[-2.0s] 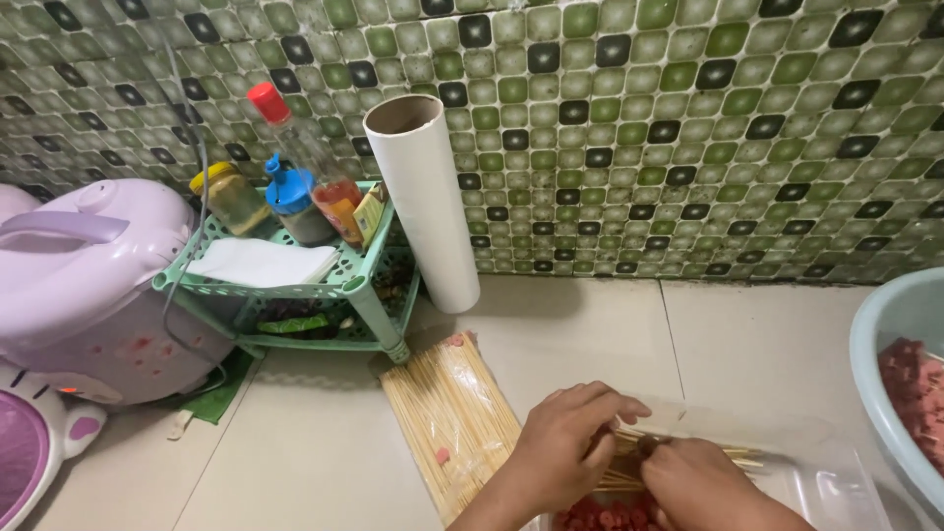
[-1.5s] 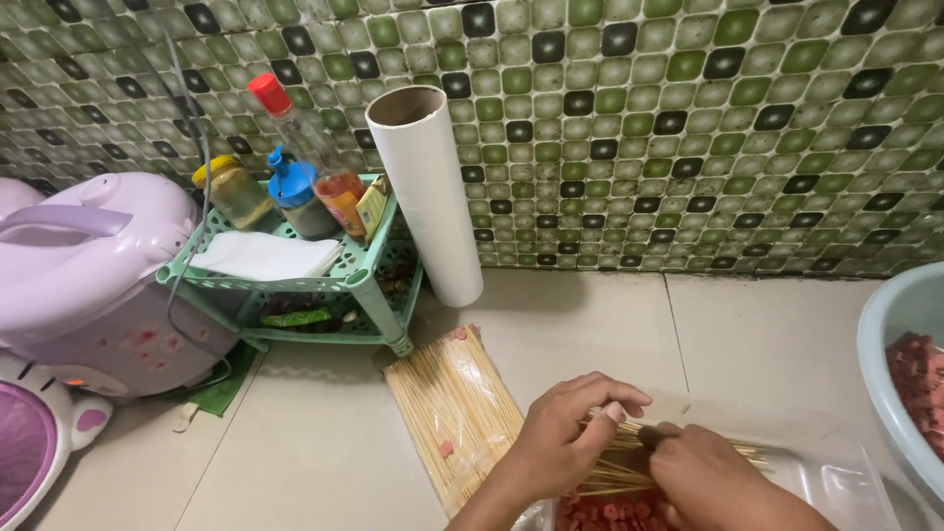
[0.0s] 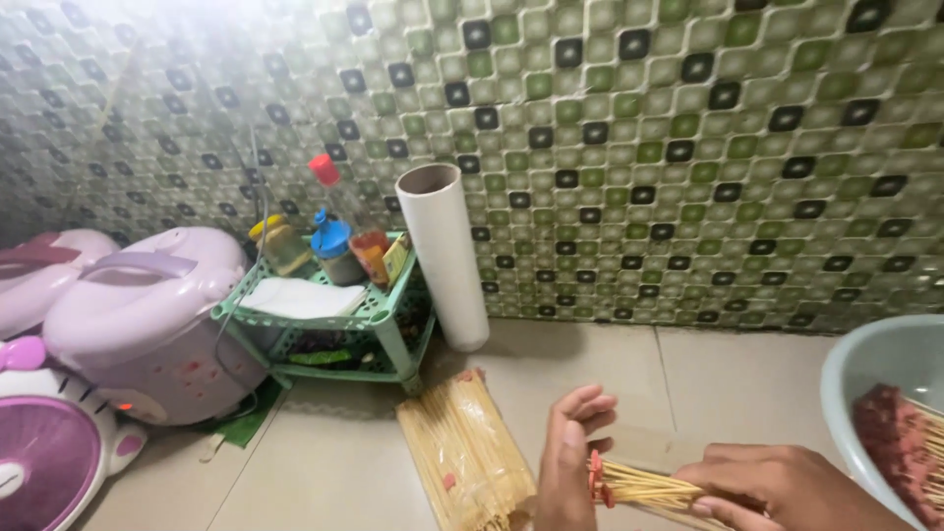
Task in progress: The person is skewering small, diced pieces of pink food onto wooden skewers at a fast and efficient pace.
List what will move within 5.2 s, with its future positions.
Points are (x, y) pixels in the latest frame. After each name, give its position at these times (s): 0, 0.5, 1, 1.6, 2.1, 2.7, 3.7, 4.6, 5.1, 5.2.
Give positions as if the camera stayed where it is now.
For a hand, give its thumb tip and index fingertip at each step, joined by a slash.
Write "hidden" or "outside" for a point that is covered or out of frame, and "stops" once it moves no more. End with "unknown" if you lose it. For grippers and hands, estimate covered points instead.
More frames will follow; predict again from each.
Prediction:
bunch of skewers with pink food: (649, 485) (754, 476) outside outside outside outside outside hidden hidden hidden
left hand: (568, 421)/(600, 392) (728, 407)/(745, 371) outside (854, 400)/(887, 364) (890, 422)/(895, 402) (894, 424)/(921, 401) (896, 418)/(919, 394) (909, 425)/(908, 408) (878, 417)/(926, 404) (877, 417)/(910, 409)
right hand: (691, 505)/(668, 497) (814, 511)/(783, 482) outside outside outside outside outside outside outside outside

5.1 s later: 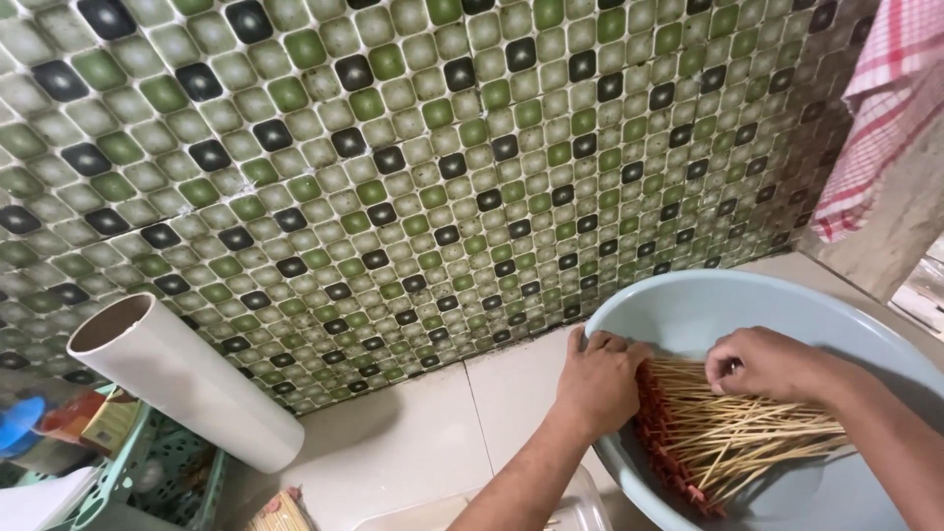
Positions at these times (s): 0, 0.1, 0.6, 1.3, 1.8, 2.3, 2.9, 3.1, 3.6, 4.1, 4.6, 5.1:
bunch of skewers with pink food: hidden hidden hidden outside outside outside outside outside outside outside outside (658, 443)
left hand: (625, 379)/(655, 353) (625, 379)/(648, 360) (635, 362)/(642, 343) (402, 500)/(420, 484) outside/(414, 519) outside/(416, 524) (370, 522)/(404, 506) (363, 523)/(396, 503) (339, 513)/(376, 490) outside/(336, 500) outside/(393, 480) (547, 398)/(596, 382)
right hand: (715, 390)/(717, 401) (712, 392)/(714, 394) (717, 352)/(714, 364) (530, 510)/(529, 503) outside outside outside outside outside outside outside (719, 447)/(706, 421)

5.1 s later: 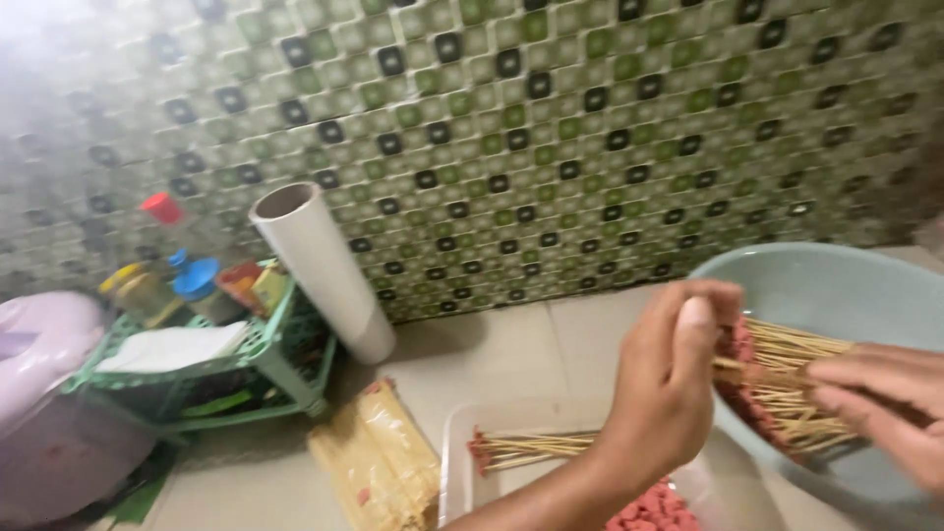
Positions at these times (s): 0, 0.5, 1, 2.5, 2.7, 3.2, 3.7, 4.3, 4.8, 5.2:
bunch of skewers with pink food: (767, 379) (829, 347) (801, 338) hidden hidden hidden hidden hidden hidden hidden
bunch of skewers with pink food: (538, 448) (538, 448) (538, 448) (538, 448) (538, 448) (544, 446) (535, 455) (522, 468) (523, 466) (522, 457)
left hand: (695, 302)/(737, 299) (767, 320)/(776, 294) (719, 358)/(736, 328) (492, 400)/(518, 378) (484, 405)/(510, 386) (507, 406)/(526, 382) (494, 380)/(512, 361) stops
right hand: (821, 398)/(809, 375) (863, 352)/(868, 370) (821, 360)/(833, 375) (595, 439)/(585, 433) (567, 464)/(557, 449) (593, 467)/(571, 444) (600, 466)/(585, 462) (571, 490)/(558, 480) (568, 498)/(562, 480) (580, 473)/(545, 458)

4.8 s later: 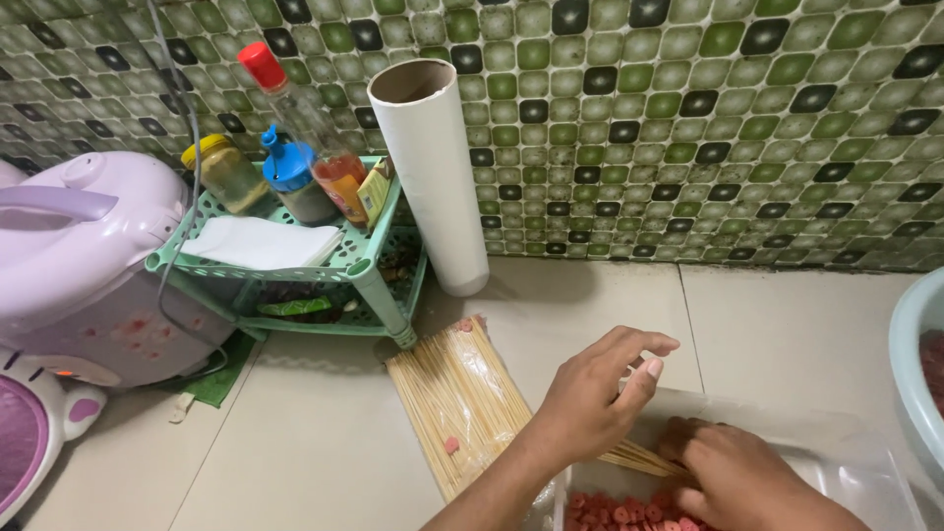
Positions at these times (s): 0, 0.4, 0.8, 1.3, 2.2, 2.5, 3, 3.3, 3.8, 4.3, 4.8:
bunch of skewers with pink food: (639, 459) (642, 449) (636, 446) (671, 443) (762, 451) (769, 450) outside outside outside outside outside
left hand: (655, 364)/(674, 348) (655, 364)/(673, 346) (650, 354)/(669, 340) (647, 380)/(670, 347) (746, 393)/(790, 356) (752, 390)/(793, 357) (896, 360)/(925, 317) outside outside outside outside
right hand: (673, 496)/(663, 472) (694, 475)/(647, 444) (660, 466)/(664, 471) (686, 457)/(685, 475) (790, 478)/(764, 482) (798, 475)/(773, 479) outside outside outside outside outside

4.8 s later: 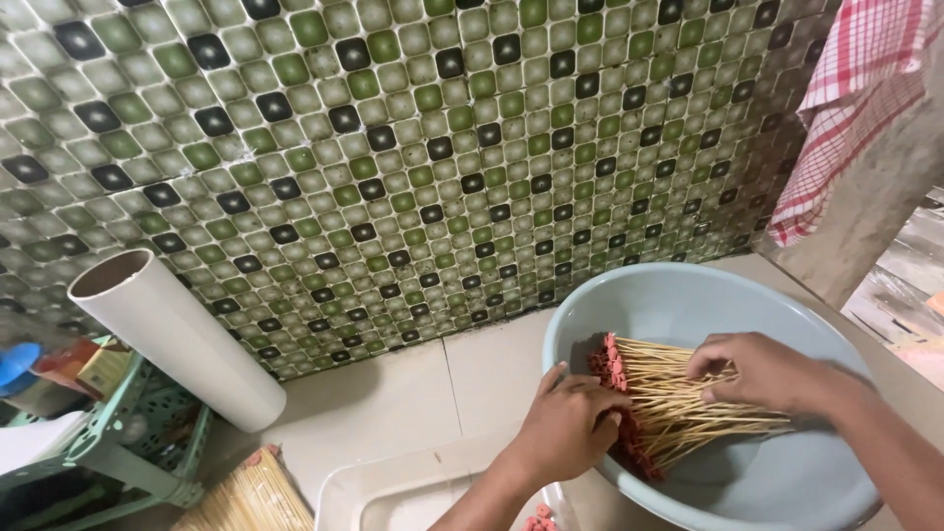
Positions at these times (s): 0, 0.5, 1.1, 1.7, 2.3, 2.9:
left hand: (614, 418)/(632, 406) (502, 454)/(529, 445) outside outside outside outside
right hand: (702, 399)/(687, 383) (607, 407)/(602, 402) (400, 515)/(405, 523) outside outside outside

